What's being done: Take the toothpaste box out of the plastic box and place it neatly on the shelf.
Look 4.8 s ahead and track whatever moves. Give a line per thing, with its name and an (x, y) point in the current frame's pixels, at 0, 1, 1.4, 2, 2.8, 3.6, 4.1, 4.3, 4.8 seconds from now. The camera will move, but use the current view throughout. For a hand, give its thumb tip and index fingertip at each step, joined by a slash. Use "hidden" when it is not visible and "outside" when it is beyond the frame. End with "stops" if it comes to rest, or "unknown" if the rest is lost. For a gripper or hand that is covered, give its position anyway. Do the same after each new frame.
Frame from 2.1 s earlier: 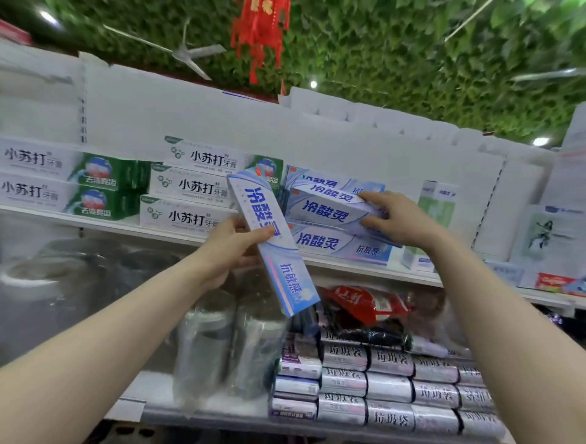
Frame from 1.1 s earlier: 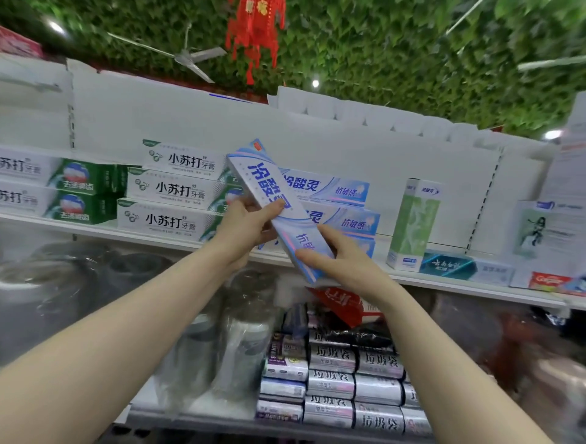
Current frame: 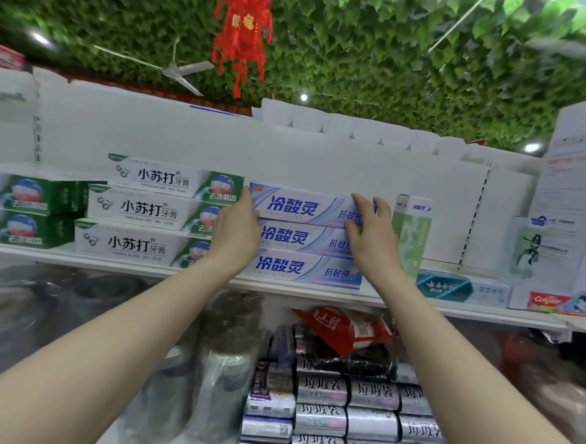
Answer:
left hand: (252, 208)/(251, 192) (282, 233)/(268, 213) (286, 230)/(273, 203) (246, 258)/(252, 208) (277, 223)/(255, 197) (135, 193)/(120, 155) (114, 188)/(94, 165) (120, 189)/(98, 166) (115, 195)/(103, 167)
right hand: (351, 219)/(355, 193) (334, 235)/(345, 225) (328, 232)/(344, 222) (339, 258)/(375, 230) (343, 229)/(371, 216) (221, 206)/(236, 185) (192, 203)/(227, 193) (191, 203)/(230, 189) (194, 208)/(229, 189)

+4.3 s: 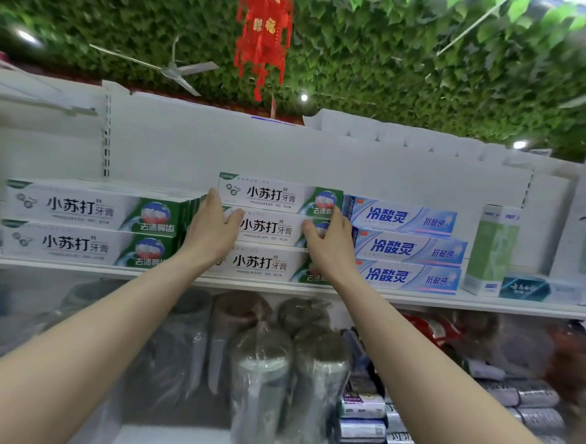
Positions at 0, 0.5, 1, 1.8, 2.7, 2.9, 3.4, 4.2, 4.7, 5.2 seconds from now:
left hand: (241, 208)/(211, 185) (232, 214)/(213, 186) (227, 257)/(230, 233) (142, 255)/(136, 210) (51, 224)/(38, 205) (49, 223)/(37, 206) (39, 227)/(15, 189) (38, 264)/(61, 223) (90, 261)/(110, 223) (245, 262)/(254, 221)
right hand: (307, 220)/(333, 204) (307, 224)/(332, 204) (298, 266)/(309, 238) (225, 255)/(234, 217) (137, 226)/(173, 224) (139, 226)/(177, 221) (141, 246)/(188, 217) (129, 274)/(137, 230) (209, 269)/(206, 216) (288, 267)/(297, 226)

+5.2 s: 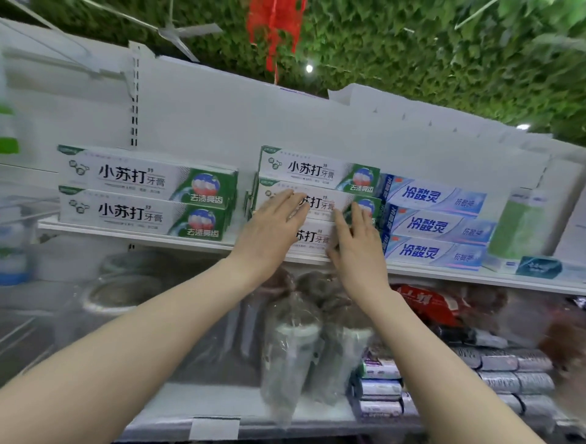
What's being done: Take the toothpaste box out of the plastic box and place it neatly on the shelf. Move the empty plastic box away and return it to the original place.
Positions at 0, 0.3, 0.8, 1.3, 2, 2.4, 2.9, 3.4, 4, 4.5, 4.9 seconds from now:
left hand: (293, 235)/(304, 196) (291, 240)/(302, 203) (330, 240)/(325, 204) (397, 263)/(415, 228) (407, 246)/(432, 202) (412, 244)/(433, 196) (412, 272)/(427, 232) (345, 419)/(350, 379) outside outside outside
right hand: (332, 241)/(342, 202) (334, 239)/(341, 202) (367, 254)/(371, 211) (459, 257)/(475, 219) (452, 256)/(473, 206) (448, 256)/(466, 205) (455, 275)/(468, 234) (403, 436)/(394, 393) outside outside outside

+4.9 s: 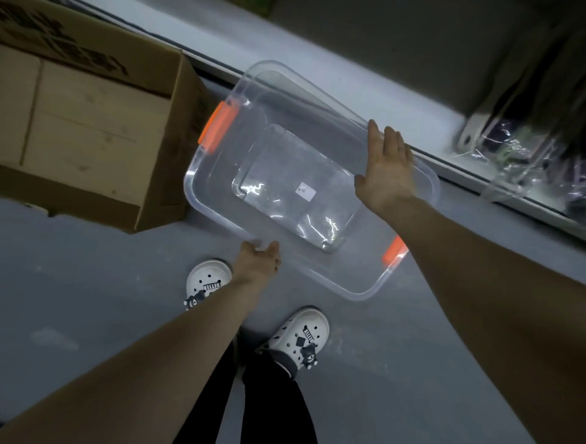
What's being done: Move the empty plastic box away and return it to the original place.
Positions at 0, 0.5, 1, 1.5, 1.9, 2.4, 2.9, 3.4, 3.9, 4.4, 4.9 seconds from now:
clear plastic box with orange latches: (309, 183) (317, 251) outside hidden hidden hidden hidden hidden hidden hidden outside
left hand: (276, 242)/(264, 248) (249, 257)/(236, 253) (396, 301)/(416, 150) unknown
right hand: (363, 174)/(379, 121) (405, 258)/(412, 247) outside unknown

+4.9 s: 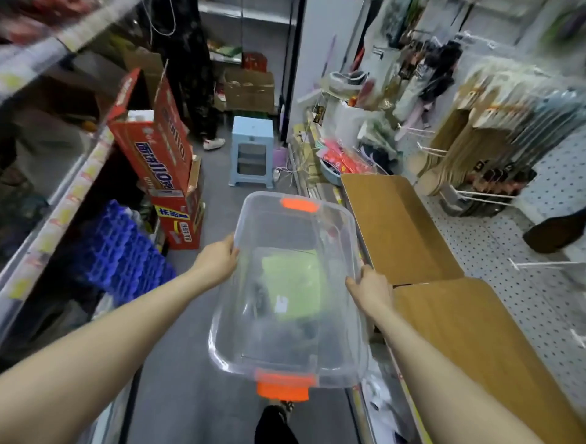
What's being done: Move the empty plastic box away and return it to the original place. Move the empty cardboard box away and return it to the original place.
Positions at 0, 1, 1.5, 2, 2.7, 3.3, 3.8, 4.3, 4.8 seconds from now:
clear plastic box with orange latches: (290, 292) (308, 272) (304, 274) (304, 274) hidden hidden hidden hidden hidden
left hand: (236, 245)/(235, 247) (271, 244)/(272, 242) (309, 214)/(313, 206) (395, 209)/(410, 201) outside unknown
right hand: (351, 278)/(360, 283) (344, 261)/(348, 261) (354, 236)/(360, 226) (433, 239)/(444, 234) unknown

